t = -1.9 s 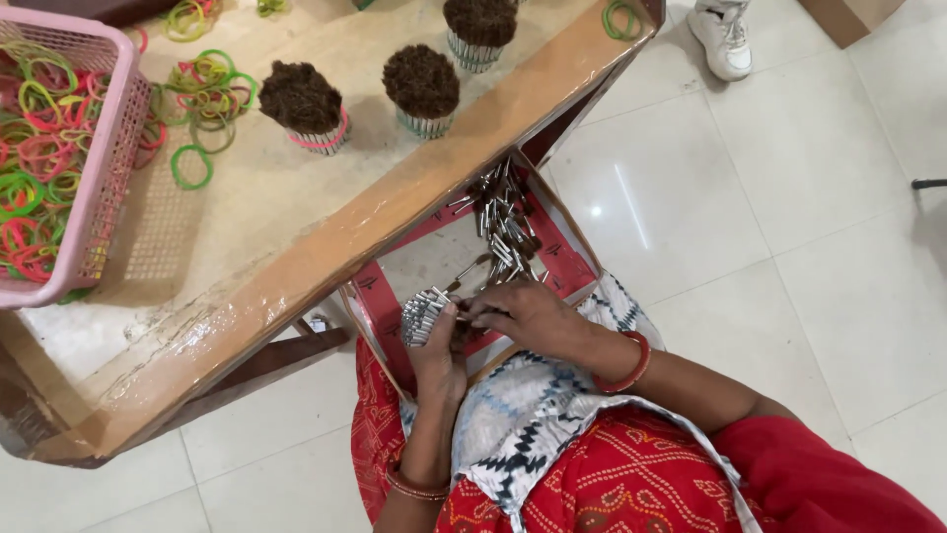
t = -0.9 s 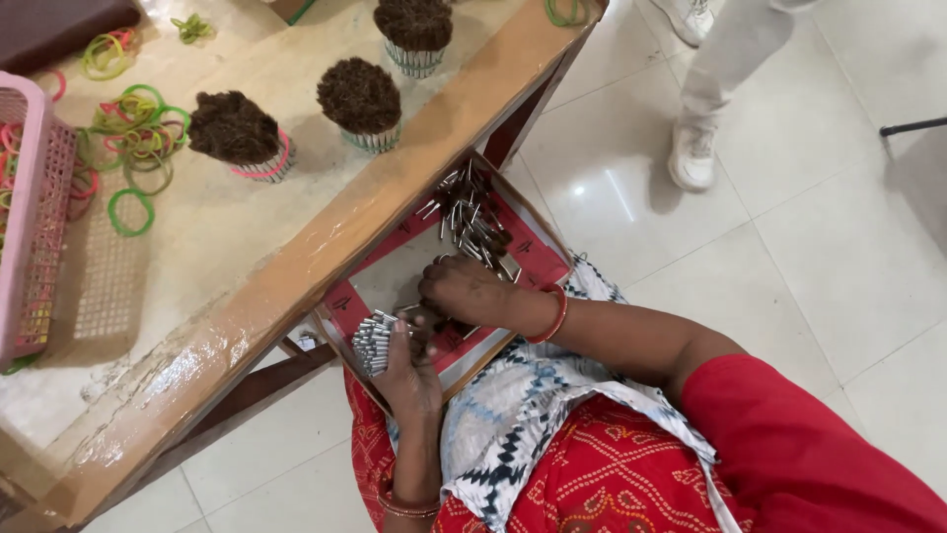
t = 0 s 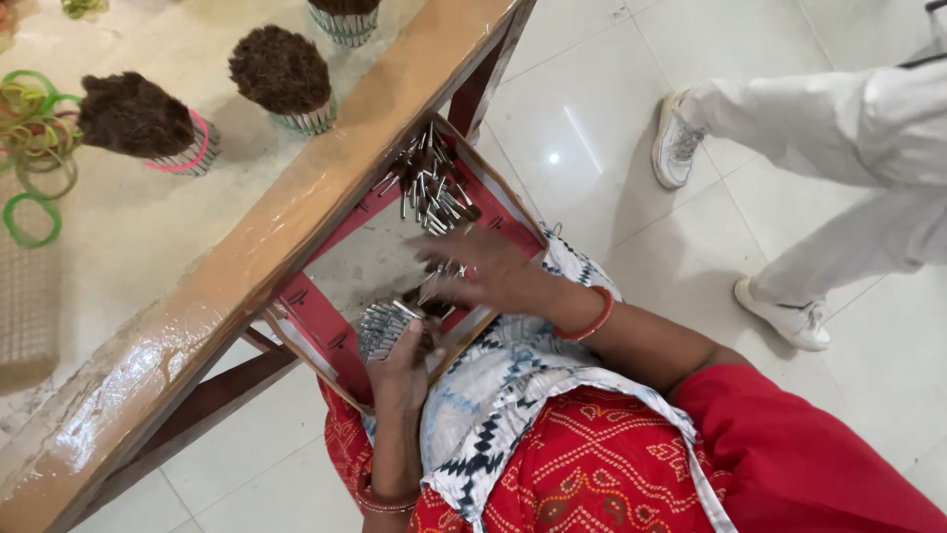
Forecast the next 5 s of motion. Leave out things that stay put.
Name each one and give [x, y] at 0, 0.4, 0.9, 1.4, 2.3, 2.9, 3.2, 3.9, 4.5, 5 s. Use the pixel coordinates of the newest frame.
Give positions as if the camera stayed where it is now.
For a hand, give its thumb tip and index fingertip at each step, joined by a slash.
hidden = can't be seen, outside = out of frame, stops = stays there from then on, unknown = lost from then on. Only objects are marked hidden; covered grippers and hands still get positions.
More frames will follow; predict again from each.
bundle of brown brush heads with silver ferrules: [394, 329] [392, 326] [389, 319] [399, 343] [401, 320] [389, 332] [378, 343] [420, 318] [422, 320] [407, 322]
thin yellow-green rubber band: hidden hidden hidden hidden [114, 253] [363, 300] [429, 312] [409, 323] hidden hidden
left hand: [420, 326]/[409, 305] [411, 315]/[402, 301] [412, 312]/[394, 298] [441, 329]/[428, 299] [429, 314]/[433, 302] [417, 328]/[391, 306] [399, 337]/[376, 311] [437, 312]/[402, 292] [440, 314]/[390, 282] [421, 307]/[402, 285]
right hand: [439, 296]/[420, 252] [471, 217]/[475, 211] [425, 344]/[412, 293] [441, 376]/[366, 348] [160, 247]/[159, 239] [421, 305]/[417, 294] [449, 298]/[439, 304] [432, 359]/[400, 286] [425, 366]/[385, 292] [437, 355]/[393, 320]

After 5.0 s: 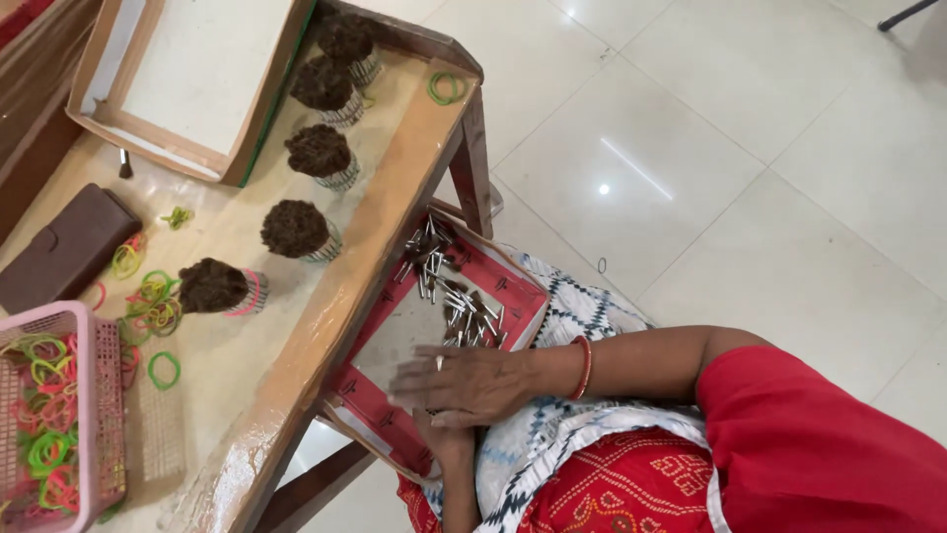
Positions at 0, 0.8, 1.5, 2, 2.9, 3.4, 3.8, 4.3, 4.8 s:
bundle of brown brush heads with silver ferrules: [440, 403] [412, 414] [426, 395] hidden hidden hidden [202, 374] stops
left hand: [450, 387]/[431, 370] [433, 391]/[400, 390] [442, 416]/[379, 384] [406, 414]/[372, 387] [414, 404]/[402, 377] [441, 394]/[451, 373] [514, 390]/[518, 377] [517, 397]/[521, 388] [463, 383]/[465, 367]
right hand: [440, 432]/[399, 408] [415, 364]/[400, 378] [411, 383]/[410, 383] [204, 378]/[197, 361] [202, 389]/[194, 375] [208, 394]/[197, 380] [293, 326]/[272, 300] [473, 261]/[442, 251] [468, 347]/[467, 338]

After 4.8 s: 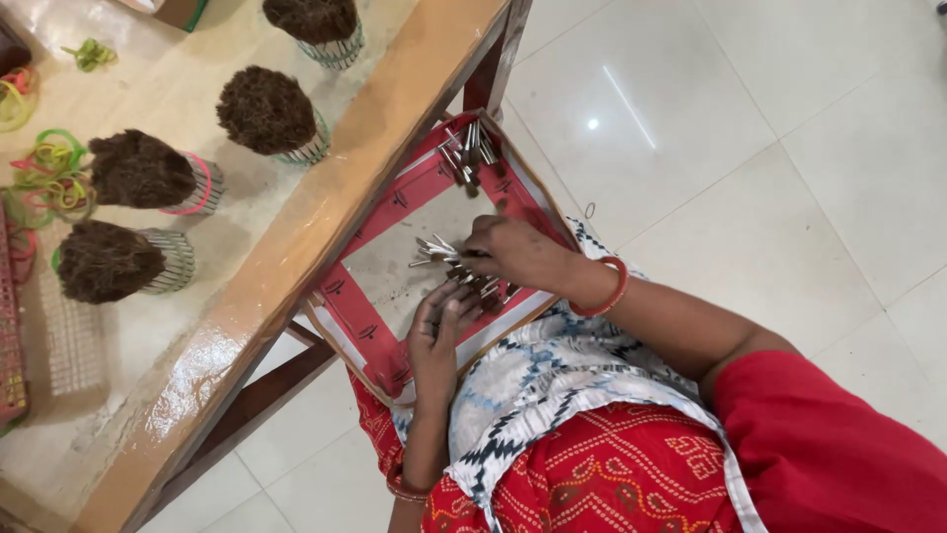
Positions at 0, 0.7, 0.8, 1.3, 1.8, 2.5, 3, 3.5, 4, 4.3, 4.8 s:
small bunch of brush heads with silver ferrules: hidden [428, 306] [426, 308] [442, 320] [428, 313] [444, 310] [427, 318] [433, 317] [430, 313] [438, 307] [441, 309]
left hand: [460, 305]/[463, 288] [428, 306]/[438, 297] [426, 305]/[438, 294] [435, 306]/[454, 291] [430, 306]/[444, 301] [441, 306]/[457, 297] [432, 307]/[443, 301] [436, 304]/[442, 292] [440, 300]/[442, 282] [449, 298]/[455, 288] [452, 300]/[460, 291]
right hand: [471, 267]/[471, 257] [469, 292]/[475, 285] [472, 293]/[472, 284] [482, 315]/[450, 309] [457, 264]/[458, 255] [476, 293]/[456, 282] [457, 272]/[450, 262] [460, 299]/[454, 284] [470, 304]/[459, 291] [487, 309]/[473, 287] [452, 164]/[471, 159]

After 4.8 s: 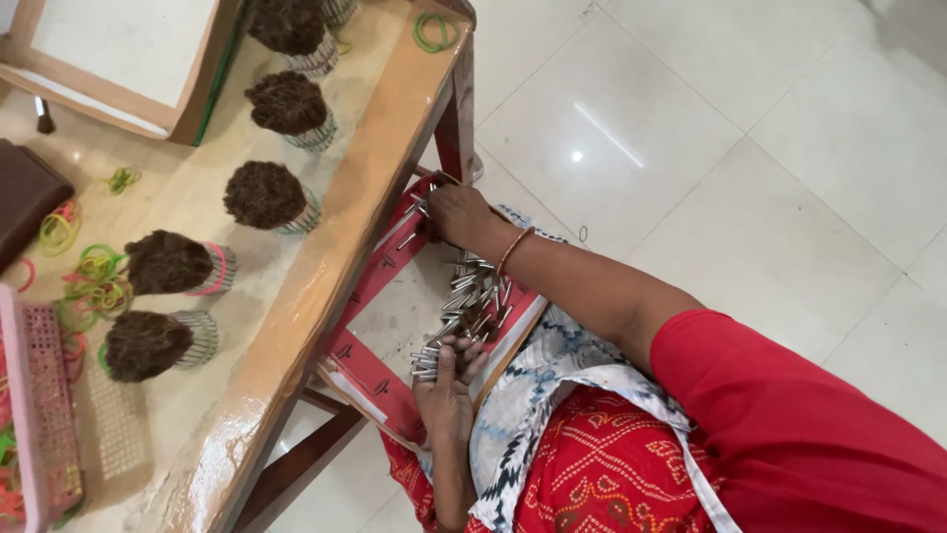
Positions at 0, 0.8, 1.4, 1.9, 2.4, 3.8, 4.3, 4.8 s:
small bunch of brush heads with silver ferrules: [436, 360] [410, 361] [416, 372] [428, 371] [422, 372] [436, 377] [426, 372] [425, 372]
left hand: [445, 350]/[452, 340] [409, 350]/[423, 339] [417, 355]/[424, 343] [457, 357]/[453, 347] [444, 364]/[447, 352] [446, 364]/[457, 356] [438, 365]/[450, 355] [423, 367]/[447, 355]
right hand: [427, 226]/[443, 218] [451, 367]/[446, 353] [439, 348]/[432, 342] [434, 358]/[425, 352] [453, 388]/[431, 376] [444, 347]/[422, 342] [424, 350]/[408, 343] [423, 364]/[407, 356]

